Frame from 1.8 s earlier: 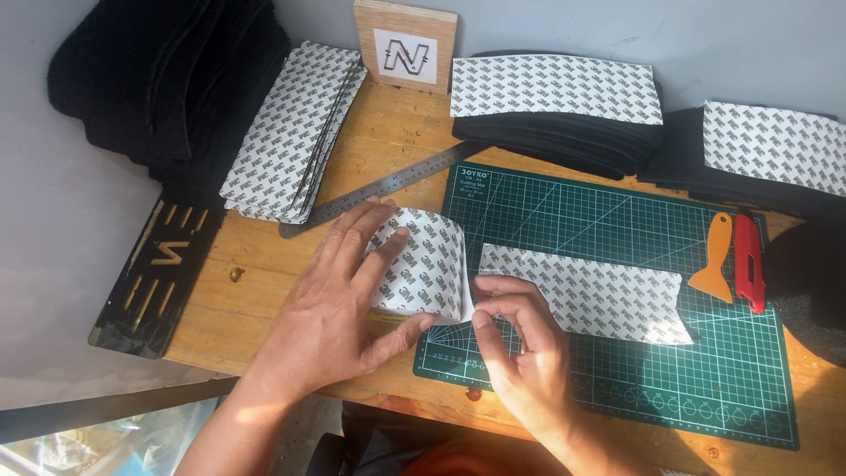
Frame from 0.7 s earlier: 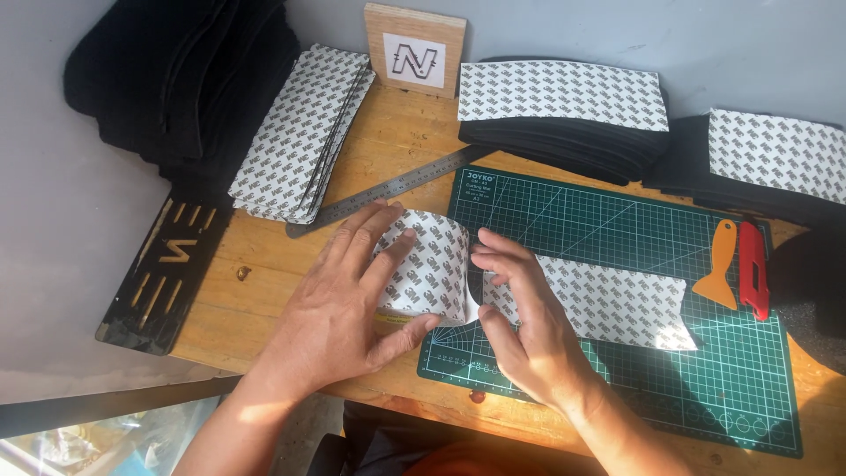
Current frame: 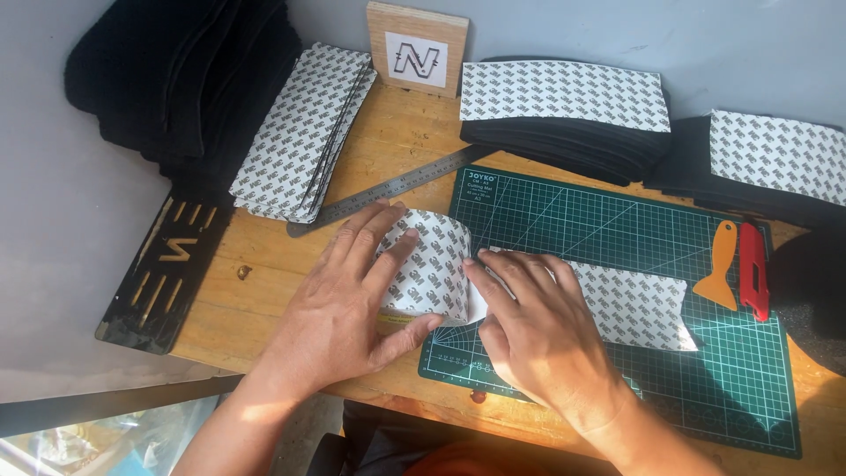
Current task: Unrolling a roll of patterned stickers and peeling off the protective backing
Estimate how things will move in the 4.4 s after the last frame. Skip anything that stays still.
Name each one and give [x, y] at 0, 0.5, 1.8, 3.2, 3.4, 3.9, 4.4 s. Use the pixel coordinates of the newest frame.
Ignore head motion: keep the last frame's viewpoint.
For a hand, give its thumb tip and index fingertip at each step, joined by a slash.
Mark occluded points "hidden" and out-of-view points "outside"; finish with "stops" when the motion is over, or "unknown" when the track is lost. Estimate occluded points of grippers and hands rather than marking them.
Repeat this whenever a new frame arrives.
left hand: [441, 322]/[415, 240] [439, 322]/[410, 240] [436, 322]/[410, 241] [437, 322]/[409, 240] [437, 321]/[409, 242] [435, 324]/[408, 240] [423, 322]/[397, 240]
right hand: [491, 314]/[473, 263] [471, 327]/[464, 263] [477, 267]/[467, 243] [484, 235]/[458, 208] [482, 238]/[458, 211] [483, 243]/[469, 227] [486, 238]/[483, 231]

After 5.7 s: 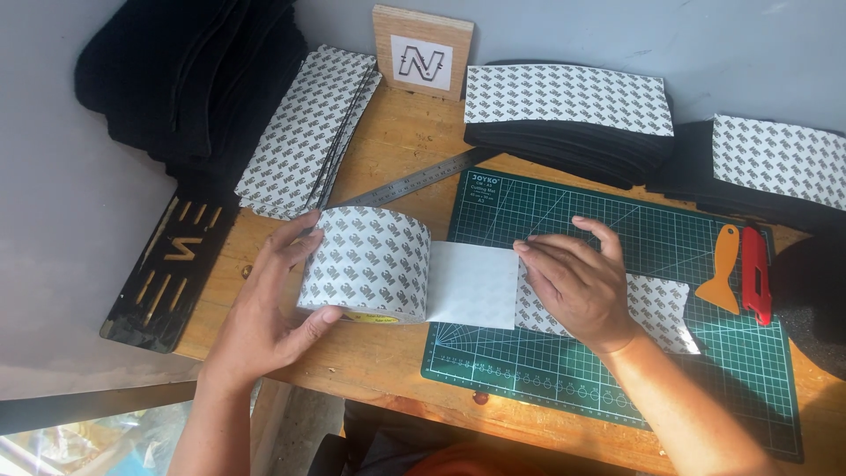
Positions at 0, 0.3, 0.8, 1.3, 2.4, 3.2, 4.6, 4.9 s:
roll of white patterned adhesive tape: [366, 263] [366, 263] [379, 266] [382, 266] [361, 272] [359, 289] [350, 305] [357, 297]
left hand: [338, 312]/[322, 239] [338, 311]/[322, 239] [369, 316]/[343, 237] [380, 318]/[353, 240] [310, 314]/[310, 220] [299, 313]/[305, 234] [310, 357]/[309, 258] [305, 346]/[314, 249]
right hand: [521, 255]/[518, 251] [529, 259]/[524, 251] [450, 306]/[482, 308] [456, 291]/[470, 297] [535, 329]/[526, 326] [576, 383]/[575, 391] [676, 429]/[673, 432] [692, 426]/[686, 426]

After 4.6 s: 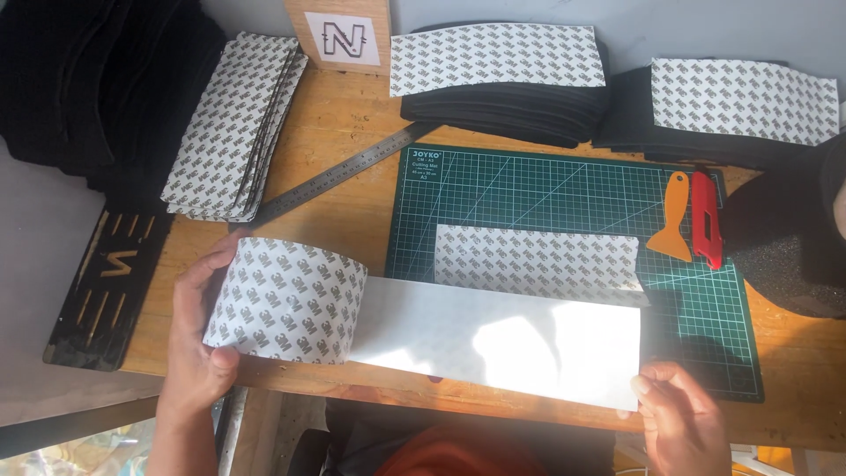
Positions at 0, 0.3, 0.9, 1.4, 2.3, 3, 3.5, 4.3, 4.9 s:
roll of white patterned adhesive tape: [287, 300] [295, 290] [298, 301] [299, 306] [306, 302] [319, 296] [307, 298] [303, 299] [295, 295]
left hand: [227, 359]/[230, 257] [221, 348]/[238, 247] [205, 354]/[239, 256] [214, 335]/[218, 266] [292, 356]/[348, 367] [387, 378]/[313, 363] [379, 365]/[285, 359] [388, 367]/[286, 357] [391, 382]/[290, 348]
right hand: [639, 381]/[637, 384] [655, 376]/[650, 376] [682, 396]/[673, 397] [685, 402]/[677, 412] [682, 395]/[673, 407] [708, 389]/[691, 396] [696, 399]/[682, 409] [681, 381]/[677, 395] [678, 386]/[676, 391]

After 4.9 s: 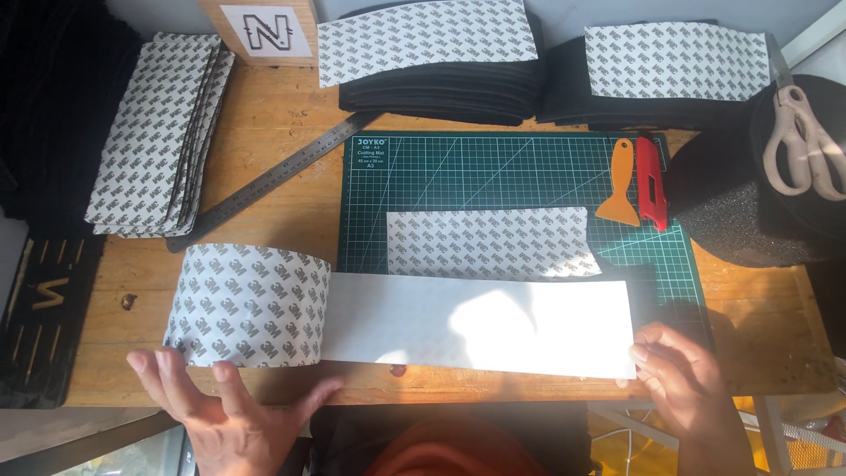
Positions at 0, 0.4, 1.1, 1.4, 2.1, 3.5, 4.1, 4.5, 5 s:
roll of white patterned adhesive tape: [249, 305] [250, 305] [244, 275] [223, 283] [235, 290] [243, 270] stops
cut sheet of white patterned tape backing: [489, 243] [489, 243] [494, 245] [490, 240] [481, 177] stops
left hand: [349, 383]/[220, 365] [318, 359]/[266, 301] [350, 274]/[376, 231] [403, 222]/[403, 199] [376, 162]/[397, 155] [225, 330]/[163, 269] [199, 331]/[154, 273] stops
right hand: [635, 349]/[634, 354] [638, 362]/[638, 367] [643, 356]/[642, 357] [634, 361]/[638, 366] [637, 349]/[639, 348] [646, 305]/[641, 315] [648, 311]/[648, 329] [643, 310]/[648, 334] [633, 301]/[664, 352]

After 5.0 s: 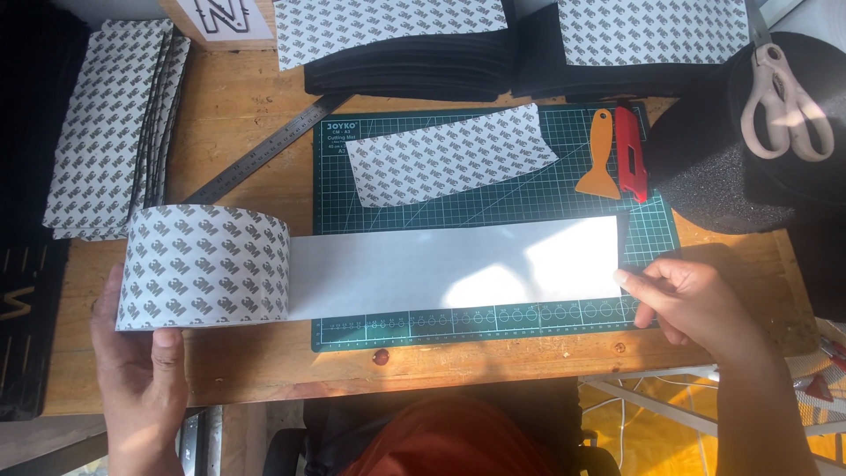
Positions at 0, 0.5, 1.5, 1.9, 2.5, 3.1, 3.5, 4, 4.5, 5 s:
roll of white patterned adhesive tape: [205, 267] [207, 268] [199, 269] [200, 269] [200, 270] [203, 268] [207, 267] [217, 264] [224, 265] [235, 265]
left hand: [169, 335]/[116, 273] [169, 331]/[117, 275] [151, 336]/[112, 277] [154, 333]/[112, 275] [153, 335]/[114, 275] [159, 335]/[116, 273] [167, 334]/[117, 277] [191, 327]/[125, 281] [192, 326]/[132, 281] [200, 329]/[148, 277]
right hand: [614, 273]/[646, 322] [622, 273]/[635, 309] [650, 277]/[667, 292] [653, 282]/[674, 303] [655, 278]/[663, 291] [675, 276]/[660, 279] [700, 279]/[682, 274] [706, 269]/[693, 267] [706, 269]/[692, 265] [739, 252]/[727, 251]

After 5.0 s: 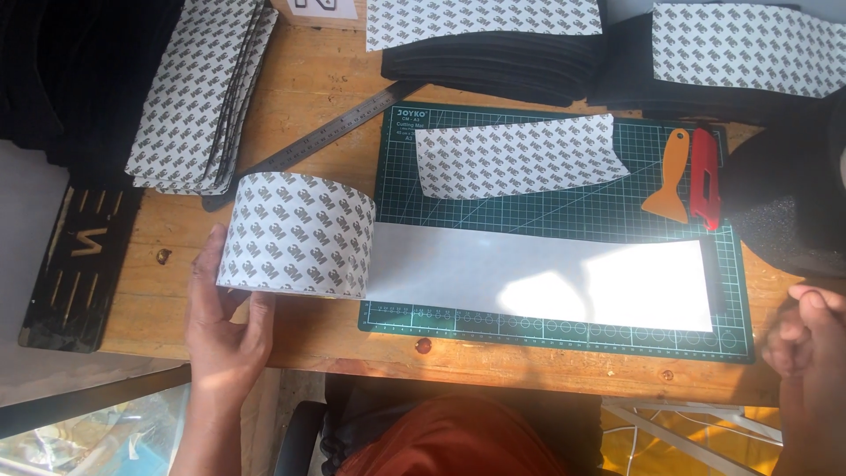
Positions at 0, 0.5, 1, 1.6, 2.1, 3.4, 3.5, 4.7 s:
roll of white patterned adhesive tape: [297, 235] [309, 237] [311, 238] [323, 239] stops
cut sheet of white patterned tape backing: [520, 157] [520, 157] [509, 155] [509, 128] [565, 108] [545, 345] [549, 346] [633, 264]
left hand: [258, 292]/[220, 234] [266, 290]/[229, 234] [271, 292]/[226, 236] [283, 292]/[243, 240] [290, 293]/[246, 239] [462, 291]/[487, 272] [469, 297]/[493, 275] [473, 244]/[483, 243]
right hand: [810, 297]/[796, 294] [690, 224]/[688, 202] [594, 180]/[566, 146] [617, 136]/[599, 126] [717, 180]/[695, 179] [671, 411]/[656, 383] [663, 387]/[664, 350] [647, 212]/[591, 204]

